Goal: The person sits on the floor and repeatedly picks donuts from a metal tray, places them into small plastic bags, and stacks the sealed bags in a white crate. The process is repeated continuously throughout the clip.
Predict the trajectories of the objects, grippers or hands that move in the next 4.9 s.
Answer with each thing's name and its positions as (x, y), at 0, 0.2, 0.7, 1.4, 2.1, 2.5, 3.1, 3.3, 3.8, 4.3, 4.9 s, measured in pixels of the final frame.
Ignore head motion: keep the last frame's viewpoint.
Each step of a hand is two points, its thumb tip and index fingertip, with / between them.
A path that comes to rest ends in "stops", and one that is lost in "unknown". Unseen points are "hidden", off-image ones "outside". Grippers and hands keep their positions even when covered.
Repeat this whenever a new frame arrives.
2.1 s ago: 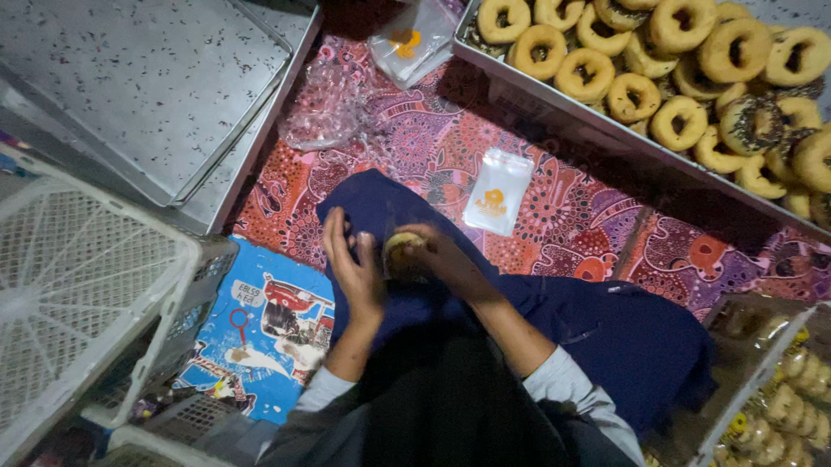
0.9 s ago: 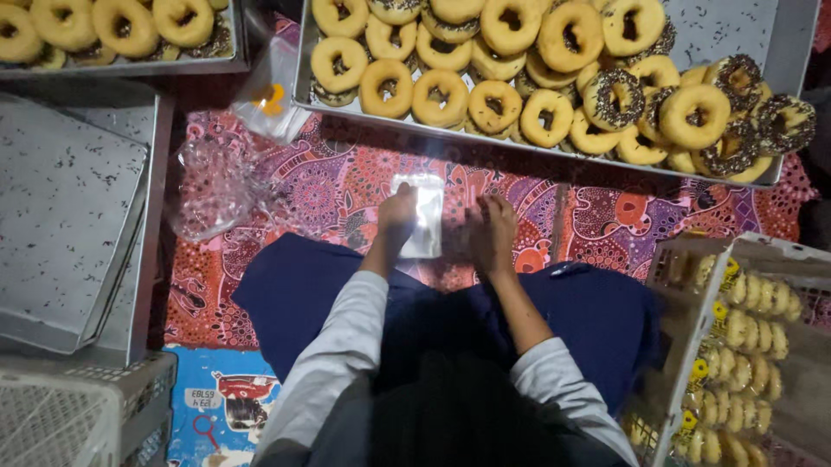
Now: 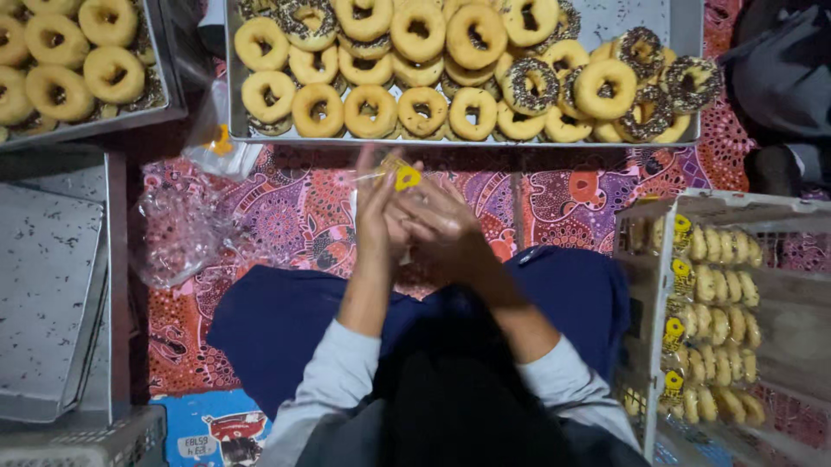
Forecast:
donut in clear bag: hidden (434, 250) (434, 250) (434, 250) (434, 250) (434, 250) (434, 250) (434, 250) (434, 250) (434, 250) (457, 239)
chocolate sprinkle donut: (531, 86) (531, 86) (424, 171) (327, 288) hidden hidden (275, 392) (235, 404) (306, 370) (354, 304) (436, 251)
clear bag with yellow logo: (400, 179) (408, 154) (404, 148) (308, 302) hidden hidden hidden (222, 399) (298, 373) (347, 311) (434, 252)
left hand: (392, 184)/(371, 161) (383, 139)/(379, 130) (347, 129)/(367, 111) (292, 327)/(291, 313) (246, 364)/(245, 354) (249, 365)/(245, 355) (241, 393)/(249, 378) (181, 419)/(201, 399) (266, 375)/(274, 369) (328, 341)/(323, 335) (440, 268)/(434, 239)
right hand: (415, 231)/(409, 216) (495, 117)/(554, 83) (421, 201)/(435, 151) (305, 329)/(299, 307) (240, 367)/(214, 327) (239, 384)/(205, 360) (252, 382)/(209, 359) (279, 344)/(267, 313) (297, 363)/(289, 351) (356, 309)/(360, 299) (458, 246)/(449, 228)

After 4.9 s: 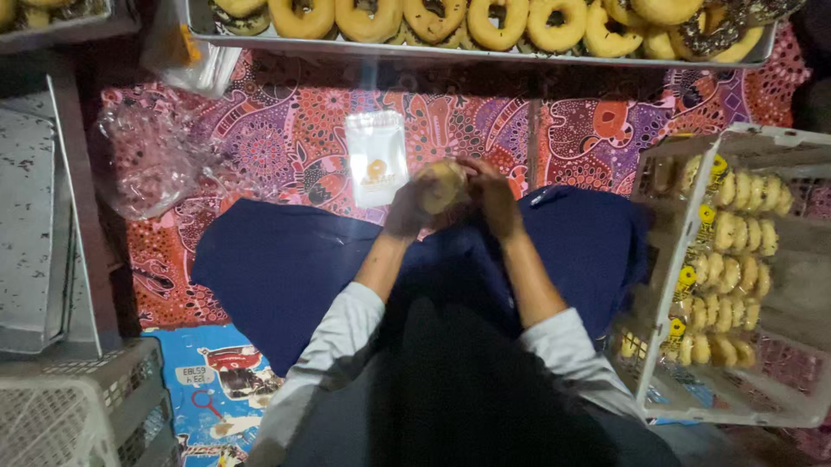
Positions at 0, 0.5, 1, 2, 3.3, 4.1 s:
donut in clear bag: (465, 177) (495, 161) (424, 84) hidden hidden hidden
chocolate sprinkle donut: (441, 185) (435, 194) (499, 168) (523, 162) (671, 362) (700, 386)
clear bag with yellow logo: (441, 185) (435, 194) (499, 168) (522, 162) (667, 359) (695, 388)
left hand: (447, 204)/(442, 172) (427, 181)/(437, 159) (459, 154)/(456, 145) (475, 165)/(481, 136) (387, 128)/(374, 117) (425, 178)/(407, 140)
right hand: (469, 180)/(460, 159) (515, 160)/(509, 155) (490, 179)/(499, 146) (574, 158)/(596, 136) (658, 348)/(660, 347) (419, 152)/(417, 141)

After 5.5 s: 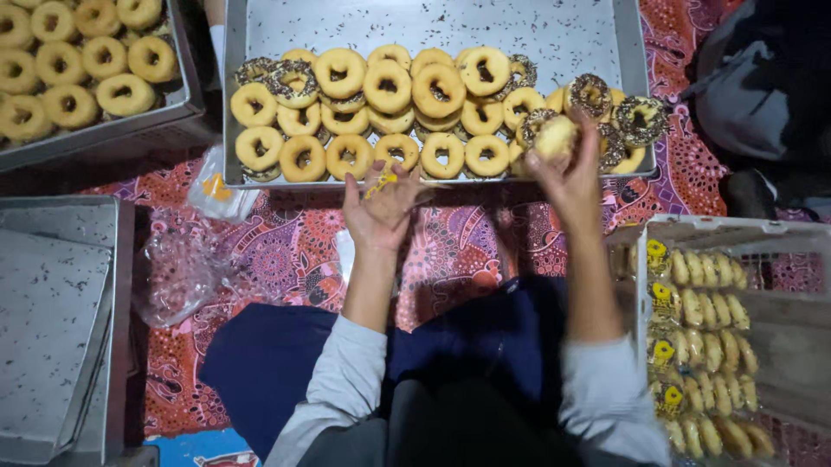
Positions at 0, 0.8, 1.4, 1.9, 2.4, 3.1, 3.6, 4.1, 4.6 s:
golden ring donut: (556, 137) (324, 276) (266, 390) (269, 385) (271, 380) (274, 363) (441, 260) (436, 256) (436, 256)
clear bag with yellow logo: (387, 184) (323, 268) hidden hidden (272, 380) (275, 363) (441, 260) (436, 256) (436, 256)
clear bag with yellow logo: hidden hidden (352, 267) (352, 267) (352, 267) (352, 267) (352, 267) (358, 287) (379, 282)
left hand: (343, 171)/(378, 161) (359, 333)/(335, 296) (232, 377)/(244, 370) (234, 382)/(246, 374) (208, 419)/(191, 407) (226, 393)/(234, 400) (378, 289)/(377, 288) (356, 290)/(361, 288) (373, 274)/(371, 270)
right hand: (524, 160)/(580, 108) (348, 296)/(341, 256) (226, 412)/(202, 398) (248, 400)/(220, 387) (259, 398)/(252, 371) (280, 359)/(284, 358) (438, 246)/(444, 230) (379, 293)/(371, 285) (390, 279)/(384, 271)

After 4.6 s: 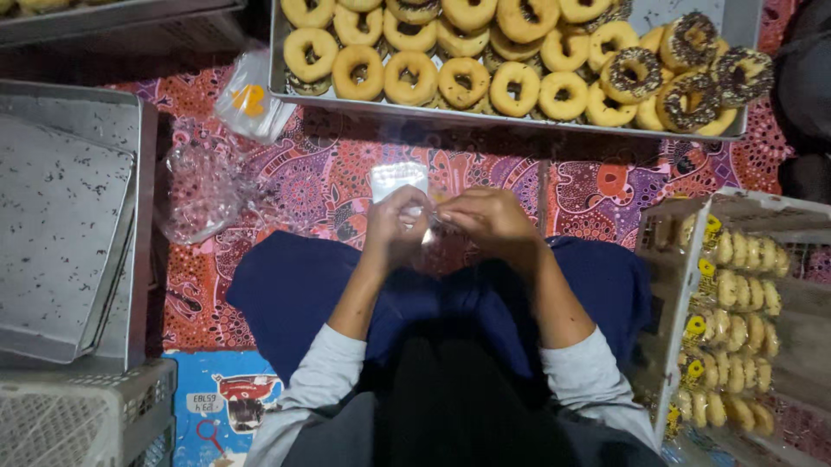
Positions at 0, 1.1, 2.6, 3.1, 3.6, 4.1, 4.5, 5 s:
chocolate sprinkle donut: (631, 74) (630, 69) (269, 322) (256, 304) (270, 291) (280, 301) (292, 288) hidden
clear bag with yellow logo: (428, 214) (512, 110) (272, 301) (262, 297) (275, 289) (281, 300) (289, 288) hidden
left hand: (424, 205)/(423, 200) (498, 82)/(496, 82) (254, 302)/(256, 291) (227, 328)/(224, 307) (239, 313)/(246, 311) (257, 300)/(256, 293) (262, 303)/(268, 306) (388, 205)/(386, 191)
right hand: (449, 209)/(441, 200) (599, 98)/(658, 65) (265, 314)/(252, 300) (283, 319)/(264, 285) (285, 280)/(281, 280) (277, 285)/(274, 281) (310, 283)/(319, 281) (475, 198)/(480, 191)

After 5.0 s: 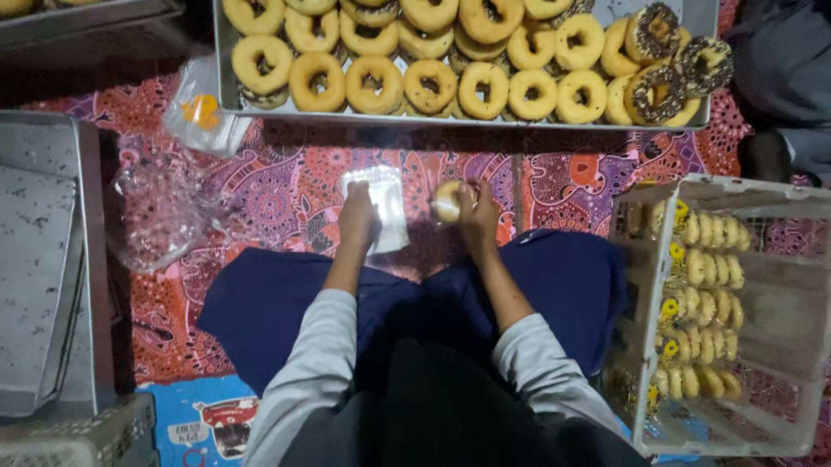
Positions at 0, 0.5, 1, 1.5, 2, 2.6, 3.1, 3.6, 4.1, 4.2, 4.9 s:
chocolate sprinkle donut: (654, 93) (654, 93) (654, 93) (638, 93) (406, 151) (284, 334) (260, 333) (237, 331) (214, 293) (257, 291) (395, 236)
clear bag with yellow logo: (378, 208) (374, 201) (404, 157) (437, 141) (386, 121) (285, 332) (259, 328) (236, 324) (215, 292) (258, 291) (395, 236)
left hand: (370, 203)/(368, 189) (367, 200)/(347, 171) (400, 200)/(388, 175) (395, 115)/(428, 110) (435, 178)/(450, 159) (250, 340)/(255, 327) (239, 322)/(249, 314) (203, 344)/(168, 337) (187, 340)/(191, 348) (218, 325)/(221, 332) (353, 197)/(353, 185)
right hand: (461, 192)/(466, 184) (381, 199)/(382, 190) (426, 218)/(424, 206) (619, 102)/(680, 97) (418, 201)/(459, 146) (308, 332)/(309, 315) (236, 357)/(210, 342) (253, 327)/(240, 309) (254, 295)/(258, 291) (282, 306)/(283, 300) (383, 195)/(388, 169)

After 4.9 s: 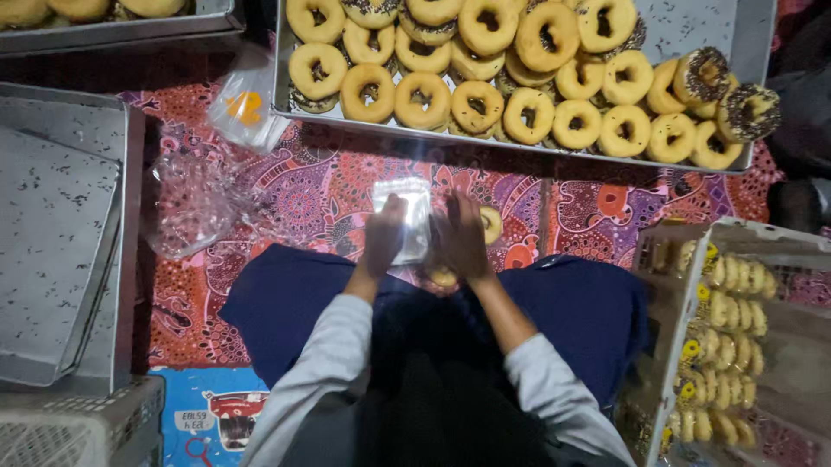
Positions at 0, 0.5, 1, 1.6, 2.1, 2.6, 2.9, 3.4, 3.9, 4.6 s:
chocolate sprinkle donut: (702, 75) (702, 75) (702, 75) (556, 173) (439, 190) (339, 261) (316, 323) (272, 362) (284, 344) (264, 340)
clear bag with yellow logo: (403, 221) (416, 230) (436, 211) (424, 162) (417, 174) (326, 258) (316, 323) (272, 362) (277, 334) (264, 340)
left hand: (403, 216)/(405, 205) (396, 209)/(388, 205) (436, 181)/(425, 174) (397, 130)/(418, 138) (436, 221)/(432, 179) (364, 294)/(347, 276) (293, 331)/(292, 322) (255, 341)/(262, 325) (240, 364)/(240, 343) (230, 369)/(237, 358)
right hand: (440, 220)/(448, 196) (427, 233)/(430, 212) (487, 222)/(488, 200) (556, 191)/(577, 143) (435, 223)/(454, 170) (362, 287)/(356, 235) (326, 329)/(324, 303) (261, 374)/(239, 363) (310, 357)/(291, 315) (289, 322)/(288, 321)

